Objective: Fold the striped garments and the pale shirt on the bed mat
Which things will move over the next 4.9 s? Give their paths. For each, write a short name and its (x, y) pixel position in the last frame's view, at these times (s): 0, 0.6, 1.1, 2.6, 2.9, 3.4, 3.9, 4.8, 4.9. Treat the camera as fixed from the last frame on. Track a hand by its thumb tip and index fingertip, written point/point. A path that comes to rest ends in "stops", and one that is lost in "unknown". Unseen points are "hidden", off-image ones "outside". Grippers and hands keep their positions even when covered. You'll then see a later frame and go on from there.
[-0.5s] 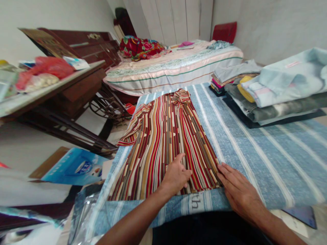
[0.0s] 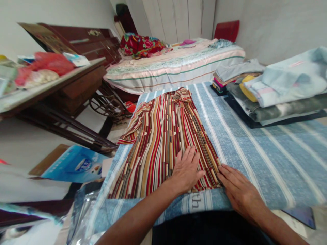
left hand: (204, 172)/(200, 155) (206, 191)/(205, 172) (200, 188)/(204, 185) (198, 142)/(188, 129) (196, 146)/(187, 131) (193, 129)/(184, 120) (191, 131)/(183, 122) (178, 105)/(178, 103) (183, 97)/(178, 93)
right hand: (230, 185)/(217, 176) (229, 185)/(216, 177) (229, 186)/(216, 177) (188, 124)/(186, 120) (185, 128)/(188, 119) (181, 114)/(182, 109) (178, 113)/(183, 108) (176, 111)/(180, 107) (175, 111)/(180, 106)

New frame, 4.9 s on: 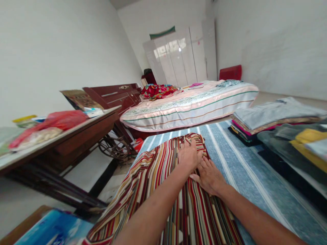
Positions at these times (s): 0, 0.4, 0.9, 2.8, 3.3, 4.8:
red and tan striped garment: (176, 188) (177, 186) (175, 187) hidden (182, 186) (172, 196)
left hand: (200, 152)/(193, 144) (190, 139)/(189, 136) (165, 156)/(165, 154) unknown

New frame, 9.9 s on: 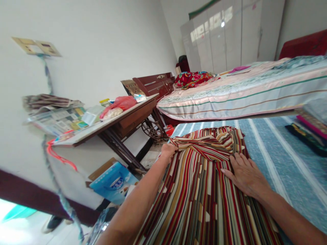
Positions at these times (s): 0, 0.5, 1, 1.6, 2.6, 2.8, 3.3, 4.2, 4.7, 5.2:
left hand: (178, 149)/(177, 149) (168, 134)/(167, 133) (183, 155)/(186, 151) (210, 156)/(211, 156) (209, 156)/(213, 156) (209, 158)/(214, 155) (213, 157)/(213, 156) (213, 160)/(213, 159) stops

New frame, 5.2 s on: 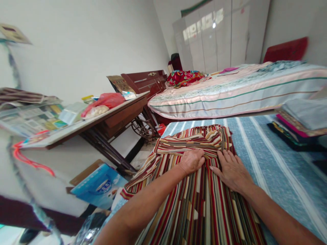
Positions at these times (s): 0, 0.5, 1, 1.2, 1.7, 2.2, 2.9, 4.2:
left hand: (203, 158)/(202, 158) (204, 160)/(203, 159) (203, 158)/(203, 158) (202, 157)/(203, 158) (206, 160)/(206, 161) (208, 168)/(207, 168) (160, 148)/(157, 149) (162, 148)/(161, 143)
right hand: (212, 166)/(219, 151) (212, 167)/(218, 151) (214, 165)/(212, 165) (214, 165)/(211, 163) (214, 165)/(212, 165) (216, 167)/(211, 163) (214, 166)/(212, 166) (213, 166)/(212, 166)

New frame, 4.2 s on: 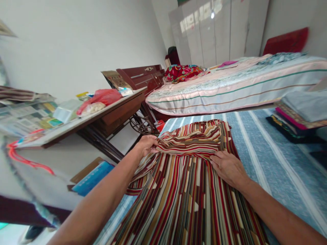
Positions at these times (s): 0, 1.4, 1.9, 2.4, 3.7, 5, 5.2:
red and tan striped garment: (188, 175) (188, 173) (186, 174) (185, 174) (181, 171) stops
left hand: (161, 144)/(159, 140) (163, 138)/(162, 138) (156, 146)/(153, 146) (158, 139)/(153, 139) (156, 146)/(149, 140) (153, 149)/(149, 145) (152, 148)/(149, 144)
right hand: (212, 160)/(211, 161) (213, 160)/(212, 163) (212, 160)/(212, 162) (212, 159)/(211, 161) (205, 132)/(206, 130) (194, 155)/(197, 155) (199, 156)/(199, 159)

